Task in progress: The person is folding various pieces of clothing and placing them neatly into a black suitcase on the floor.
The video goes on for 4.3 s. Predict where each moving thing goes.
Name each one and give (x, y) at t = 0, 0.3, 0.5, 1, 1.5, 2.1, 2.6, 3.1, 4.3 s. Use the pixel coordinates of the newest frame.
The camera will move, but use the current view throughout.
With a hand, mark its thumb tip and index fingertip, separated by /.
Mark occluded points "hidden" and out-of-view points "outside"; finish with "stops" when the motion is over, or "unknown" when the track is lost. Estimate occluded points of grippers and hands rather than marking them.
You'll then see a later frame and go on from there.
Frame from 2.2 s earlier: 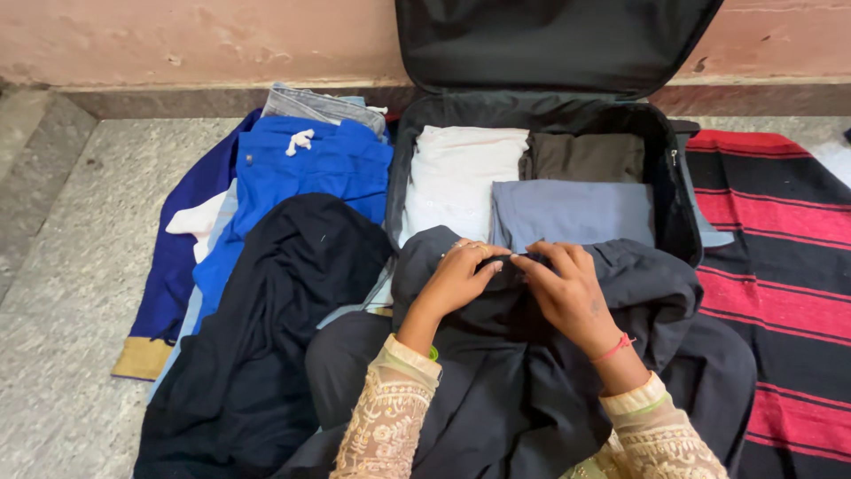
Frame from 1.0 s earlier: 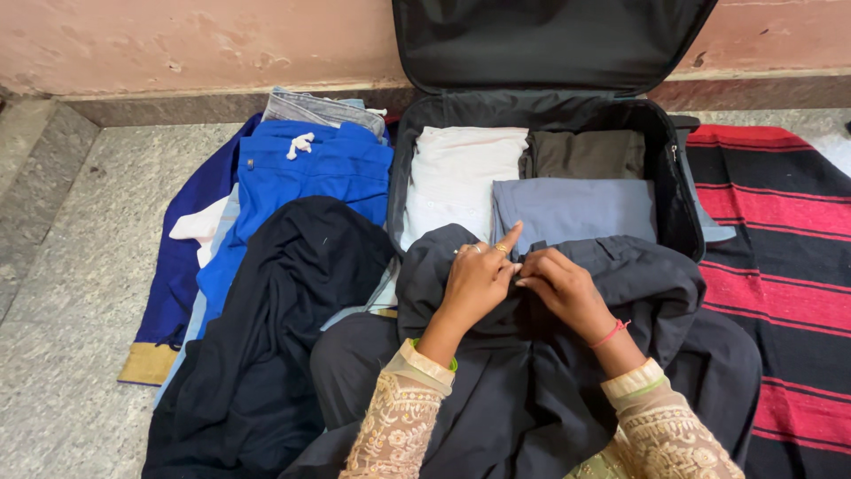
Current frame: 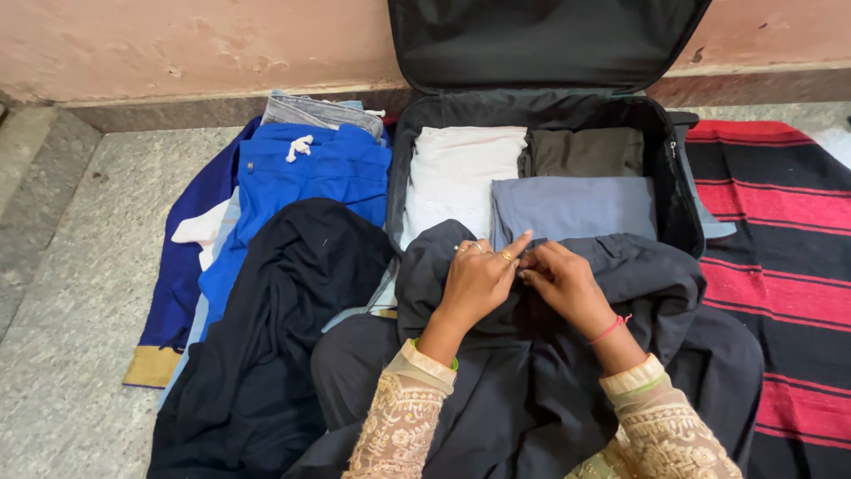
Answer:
left hand: (513, 264)/(531, 232) (509, 267)/(538, 233) (507, 263)/(526, 222) (512, 265)/(511, 212) (516, 260)/(504, 257) (511, 262)/(514, 255) (516, 275)/(525, 266) (520, 277)/(533, 267) (423, 247)/(394, 252)
right hand: (527, 274)/(531, 263) (531, 268)/(531, 257) (526, 271)/(523, 263) (531, 257)/(532, 252) (539, 269)/(532, 252) (551, 276)/(544, 267) (546, 274)/(547, 264) (551, 271)/(551, 242) (620, 241)/(638, 233)

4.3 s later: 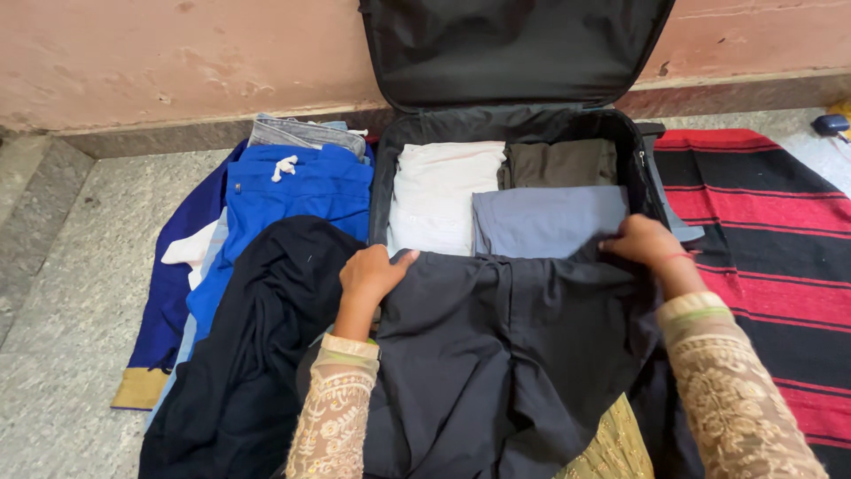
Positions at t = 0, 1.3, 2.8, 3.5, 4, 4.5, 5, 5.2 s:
dark grey trousers: (503, 353) (509, 325) (515, 252) (488, 274) (513, 268) (521, 259) (545, 257) (543, 286)
left hand: (411, 256)/(382, 262) (385, 234)/(395, 234) (533, 104)/(525, 56) (551, 363)/(517, 330) (564, 399)/(568, 374) (403, 328)/(396, 322) (376, 419)/(371, 405) outside/(398, 459)
right hand: (603, 246)/(621, 238) (672, 221)/(672, 219) (617, 266)/(644, 241) (593, 133)/(599, 110) (618, 81)/(619, 58) (687, 95)/(694, 77) (708, 90)/(720, 73) (733, 92)/(737, 79)

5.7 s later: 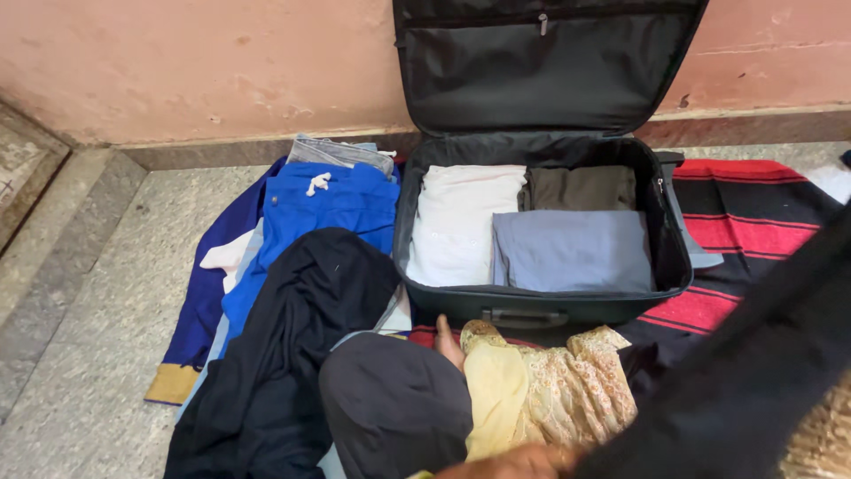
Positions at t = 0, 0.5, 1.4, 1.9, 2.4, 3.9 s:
dark grey trousers: (751, 373) (537, 291) (516, 309) (545, 286) stops
left hand: (551, 459)/(579, 441) (485, 319)/(485, 306) (445, 312)/(446, 301) (479, 280)/(483, 258) (465, 281)/(456, 265) (489, 341)/(497, 331)
right hand: (627, 168)/(648, 141) (591, 127)/(604, 97) (550, 361)/(533, 351) (623, 323)/(621, 298) (613, 287)/(616, 271) (602, 375)/(591, 340)

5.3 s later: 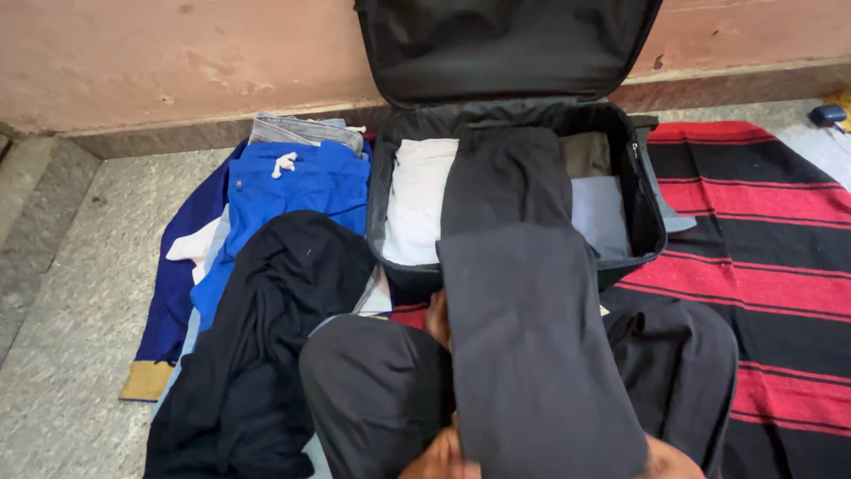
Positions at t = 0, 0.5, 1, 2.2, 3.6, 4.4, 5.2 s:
dark grey trousers: (521, 293) (583, 209) (544, 296) (570, 137) (540, 279) (541, 267) (531, 248)
left hand: (458, 403)/(474, 391) (474, 276)/(471, 242) (466, 407)/(461, 389) (412, 235)/(420, 178) (454, 382)/(477, 360) (480, 356)/(473, 350) (474, 321)/(465, 306)
right hand: (598, 420)/(577, 390) (674, 276)/(660, 251) (567, 460)/(562, 452) (664, 218)/(666, 196) (632, 402)/(613, 365) (597, 377)/(598, 359) (575, 347)/(587, 314)

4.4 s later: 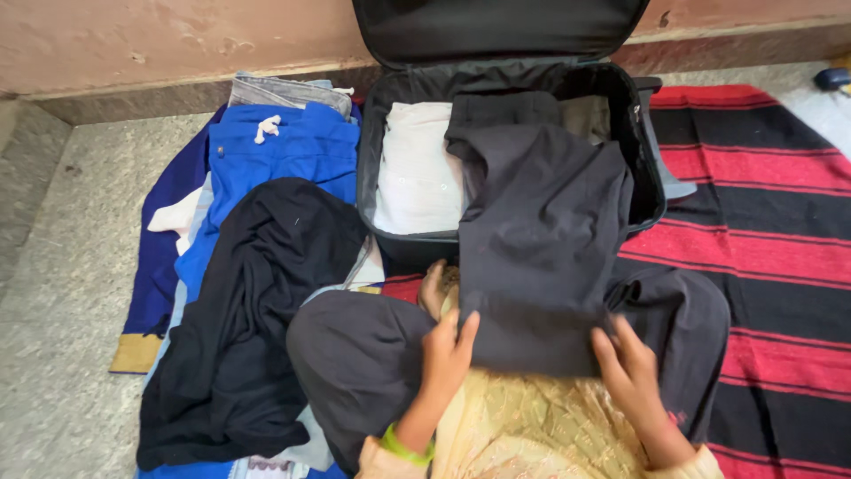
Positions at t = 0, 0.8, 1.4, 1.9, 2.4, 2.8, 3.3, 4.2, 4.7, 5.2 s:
dark grey trousers: (539, 237) (529, 217) (534, 219) (534, 211) (533, 211) (532, 211) (528, 227) (529, 271) (524, 258) (534, 275)
left hand: (476, 327)/(469, 322) (469, 293)/(461, 278) (476, 288)/(464, 272) (476, 268)/(464, 256) (477, 259)/(464, 252) (477, 259)/(463, 257) (473, 270)/(480, 259) (470, 328)/(439, 275) (444, 320)/(453, 276) (456, 346)/(474, 341)
right hand: (593, 346)/(595, 329) (571, 317)/(584, 284) (573, 312)/(592, 278) (576, 293)/(595, 260) (574, 274)/(582, 261) (580, 264)/(586, 265) (563, 284)/(575, 269) (588, 336)/(570, 299) (610, 346)/(586, 305) (641, 350)/(608, 320)

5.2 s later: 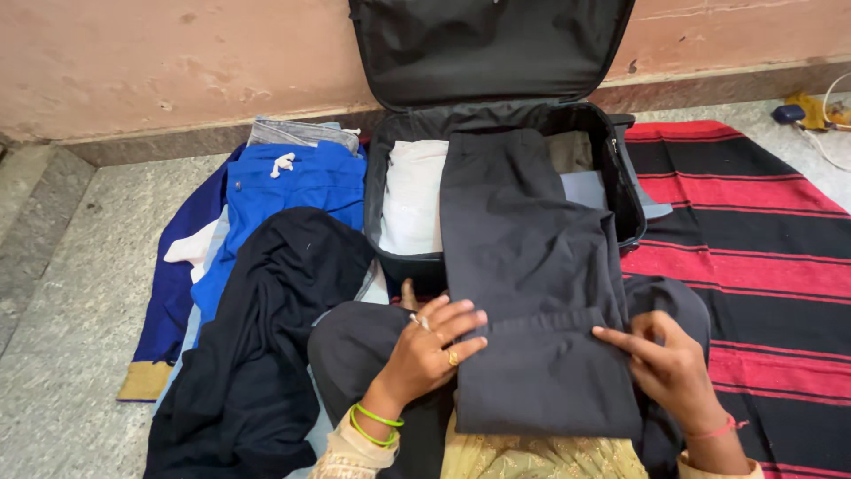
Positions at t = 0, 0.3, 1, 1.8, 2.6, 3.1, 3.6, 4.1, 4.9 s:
dark grey trousers: (532, 283) (528, 284) (526, 236) (528, 245) (523, 247) (509, 228) (514, 248) (523, 251) (517, 249)
left hand: (463, 347)/(480, 340) (461, 345)/(477, 338) (477, 278)/(463, 274) (477, 298)/(463, 295) (482, 297)/(478, 286) (484, 300)/(481, 285) (484, 303)/(478, 288) stops
right hand: (634, 355)/(602, 327) (626, 364)/(595, 342) (588, 288)/(583, 265) (599, 319)/(605, 276) (605, 289)/(608, 249) (505, 267)/(505, 247) (543, 226)/(535, 214) (609, 221)/(628, 210) (584, 232)/(584, 206)

